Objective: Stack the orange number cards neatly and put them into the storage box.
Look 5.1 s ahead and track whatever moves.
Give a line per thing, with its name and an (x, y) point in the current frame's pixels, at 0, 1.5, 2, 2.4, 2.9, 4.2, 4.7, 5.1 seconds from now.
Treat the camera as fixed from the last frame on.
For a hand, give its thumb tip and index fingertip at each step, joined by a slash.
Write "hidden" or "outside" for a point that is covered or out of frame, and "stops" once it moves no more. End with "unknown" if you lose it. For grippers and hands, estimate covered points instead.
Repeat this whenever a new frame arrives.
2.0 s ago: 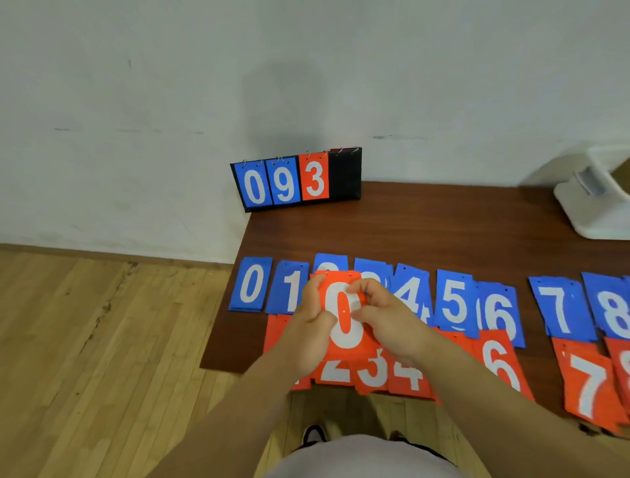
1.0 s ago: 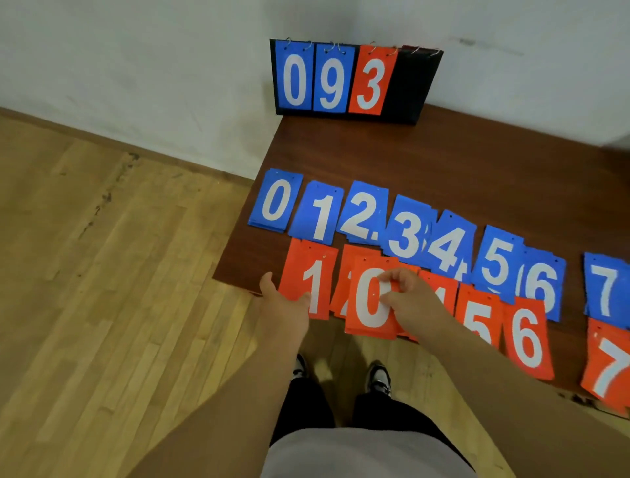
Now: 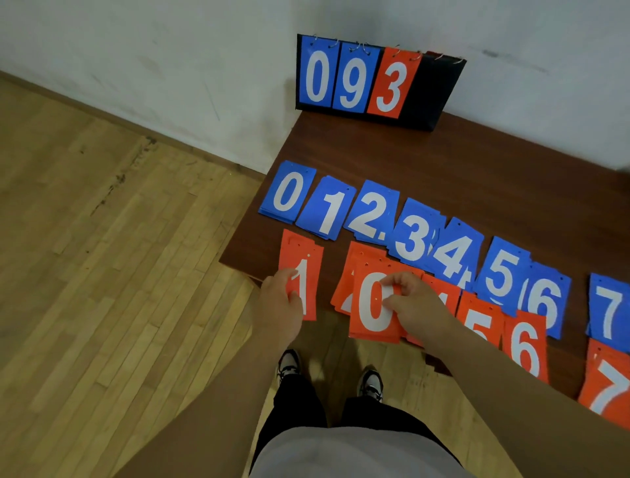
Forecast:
stack of orange number cards with 0 on top: (376, 301) (412, 250) (453, 306) (450, 304) (422, 278) (492, 237) (492, 303) (473, 314)
orange number 1 cards: (300, 275) (401, 208) hidden hidden hidden hidden hidden hidden
orange number 2 cards: (349, 274) (349, 274) (366, 279) (358, 283) (310, 262) hidden hidden hidden
orange number 3 cards: (401, 312) (401, 312) (401, 312) (401, 312) (401, 312) (401, 312) (415, 297) (406, 299)
left hand: (293, 289)/(293, 267) (373, 229)/(359, 191) (369, 298)/(345, 254) (364, 302)/(344, 259) (317, 277)/(301, 238) (439, 207)/(445, 169) (406, 312)/(380, 260) (399, 316)/(390, 286)
right hand: (384, 294)/(381, 279) (419, 252)/(419, 236) (456, 304)/(453, 289) (453, 303)/(450, 288) (429, 277)/(424, 263) (495, 245)/(499, 224) (501, 311)/(494, 296) (475, 317)/(473, 304)

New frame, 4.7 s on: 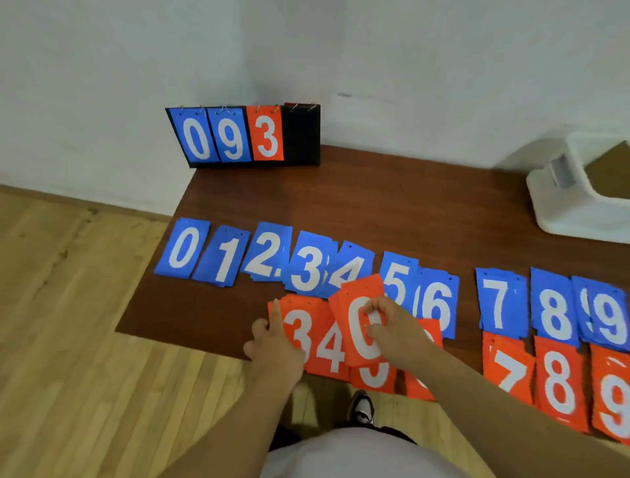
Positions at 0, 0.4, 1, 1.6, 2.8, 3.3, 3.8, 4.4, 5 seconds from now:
stack of orange number cards with 0 on top: (363, 321) (353, 335) (286, 291) (342, 308) (407, 334) (351, 294) (402, 317) (483, 363) (459, 342)
orange number 3 cards: (297, 330) (290, 332) (232, 299) hidden hidden hidden hidden hidden hidden
orange number 4 cards: (330, 349) (330, 349) (330, 349) (330, 349) (312, 331) (310, 290) hidden hidden hidden
orange number 5 cards: (374, 374) (374, 374) (374, 374) (374, 374) (374, 374) (374, 374) (374, 374) (390, 355) (388, 352)
left hand: (303, 344)/(270, 299) (295, 350)/(286, 321) (231, 298)/(226, 250) (326, 289)/(337, 247) (316, 343)/(305, 310) (310, 277)/(314, 238) (382, 304)/(399, 268) (393, 364)/(367, 324) (378, 360)/(382, 342)
right hand: (373, 327)/(363, 314) (357, 337)/(351, 325) (291, 294)/(285, 277) (342, 315)/(342, 306) (410, 338)/(406, 325) (344, 307)/(346, 288) (401, 326)/(403, 311) (486, 371)/(482, 357) (461, 347)/(460, 334)

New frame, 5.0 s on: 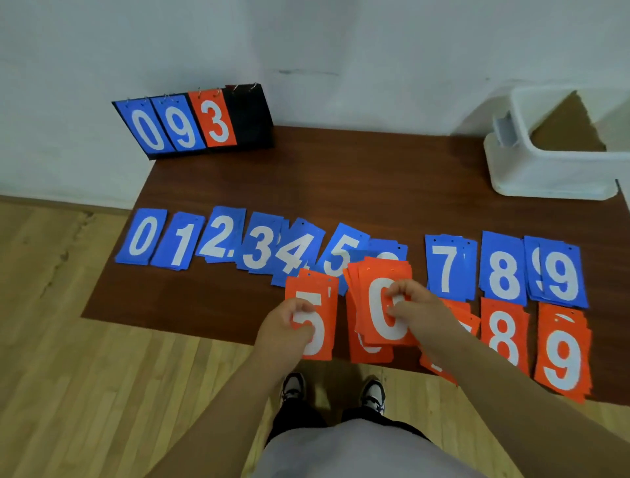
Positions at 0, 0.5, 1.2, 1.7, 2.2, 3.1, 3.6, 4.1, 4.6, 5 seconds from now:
stack of orange number cards with 0 on top: (385, 304) (322, 267) (445, 310) (458, 319) (454, 276) (487, 294) (579, 346) (568, 344) (542, 331) (506, 287)
orange number 5 cards: (311, 316) (280, 254) hidden hidden hidden hidden hidden hidden hidden hidden
orange number 6 cards: (369, 347) (369, 347) (372, 322) (377, 327) (388, 285) hidden hidden hidden hidden hidden
orange number 7 cards: (460, 323) (460, 323) (460, 323) (460, 323) (460, 323) (460, 323) (461, 336) (451, 336) (452, 324) (470, 264)
left hand: (310, 326)/(313, 309) (282, 258)/(285, 217) (380, 325)/(348, 288) (397, 341)/(367, 304) (373, 280)/(384, 251) (467, 268)/(485, 240) (464, 343)/(436, 306) (459, 343)/(432, 307) (459, 327)/(452, 295) (470, 262)/(489, 219)
right hand: (388, 308)/(385, 296) (323, 275)/(320, 262) (452, 321)/(446, 305) (459, 324)/(455, 311) (453, 288)/(456, 271) (482, 301)/(489, 290) (588, 356)/(580, 340) (568, 348)/(564, 335) (548, 341)/(542, 325) (510, 296)/(512, 288)

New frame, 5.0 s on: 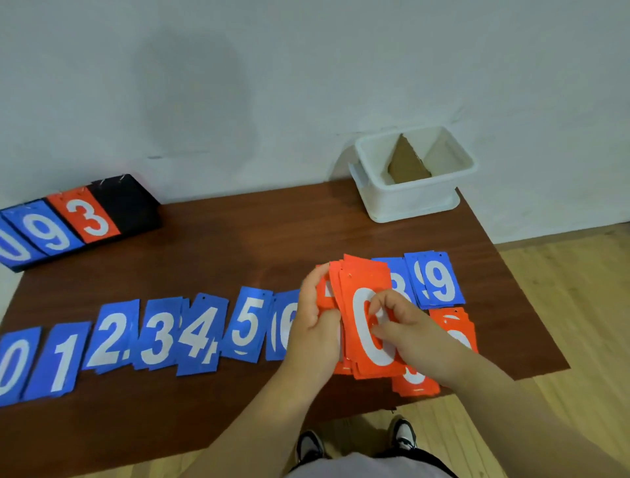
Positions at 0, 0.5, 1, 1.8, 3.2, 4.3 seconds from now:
stack of orange number cards with 0 on top: (369, 319) (446, 324) (512, 358) (501, 329) (581, 371) (546, 338)
orange number 8 cards: (415, 381) (415, 381) (421, 353) (429, 340) hidden hidden
orange number 9 cards: (455, 329) (455, 329) (455, 329) (455, 329) (464, 349) hidden
left hand: (335, 306)/(335, 266) (410, 310)/(395, 276) (431, 367)/(399, 332) (429, 345)/(408, 316) (481, 366)/(447, 323) (526, 331)/(502, 283)
right hand: (375, 326)/(372, 320) (451, 337)/(449, 325) (522, 368)/(512, 355) (500, 336)/(501, 321) (590, 379)/(574, 367) (548, 346)/(553, 323)

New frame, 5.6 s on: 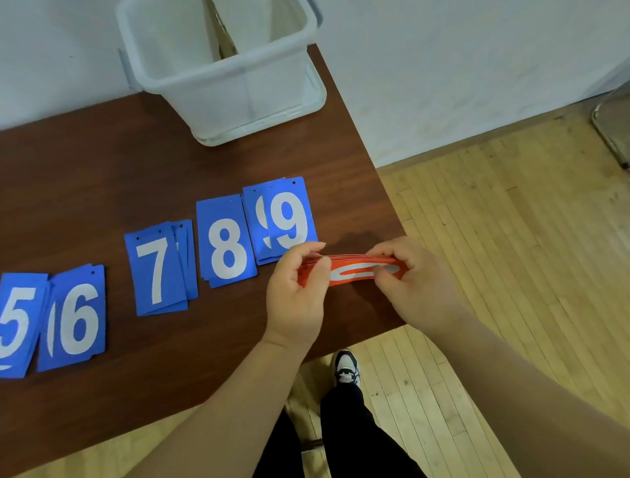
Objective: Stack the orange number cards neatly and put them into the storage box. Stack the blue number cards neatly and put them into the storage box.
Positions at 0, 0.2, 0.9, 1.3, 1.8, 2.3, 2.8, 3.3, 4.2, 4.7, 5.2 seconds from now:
stack of orange number cards with 0 on top: (352, 269) (351, 269) (353, 271) (354, 262) (343, 264) (206, 198) (67, 109) (168, 10) (189, 77) (181, 70) (181, 70)
left hand: (329, 254)/(327, 245) (328, 253)/(334, 250) (334, 275)/(334, 247) (327, 268)/(335, 249) (312, 261)/(309, 223) (135, 195)/(127, 133) (3, 69)/(2, 10) (129, 61)/(125, 27) (143, 66)/(136, 34) (26, 139)/outside outside
right hand: (378, 266)/(366, 257) (368, 260)/(366, 259) (382, 247)/(375, 248) (381, 249)/(377, 246) (362, 252)/(367, 233) (231, 150)/(226, 120) (77, 66)/(52, 63) outside (190, 60)/(202, 65) (103, 84)/(118, 31) outside

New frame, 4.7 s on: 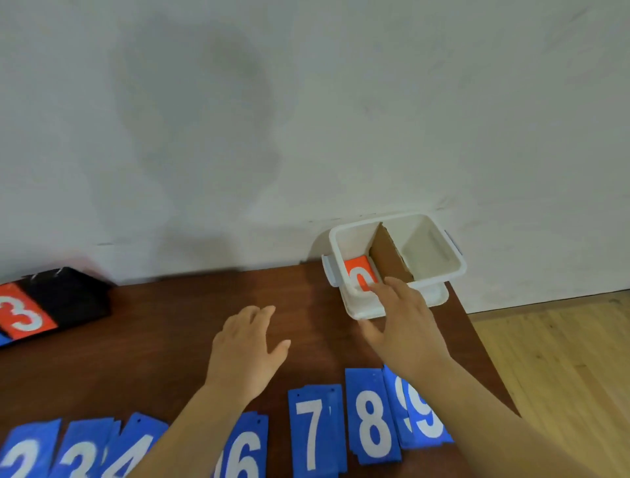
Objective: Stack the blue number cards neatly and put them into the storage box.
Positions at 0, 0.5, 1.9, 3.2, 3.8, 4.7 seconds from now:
left hand: (291, 335)/(272, 300) outside/(64, 471) outside outside outside outside
right hand: (360, 317)/(370, 284) (234, 442)/(245, 374) outside outside outside outside

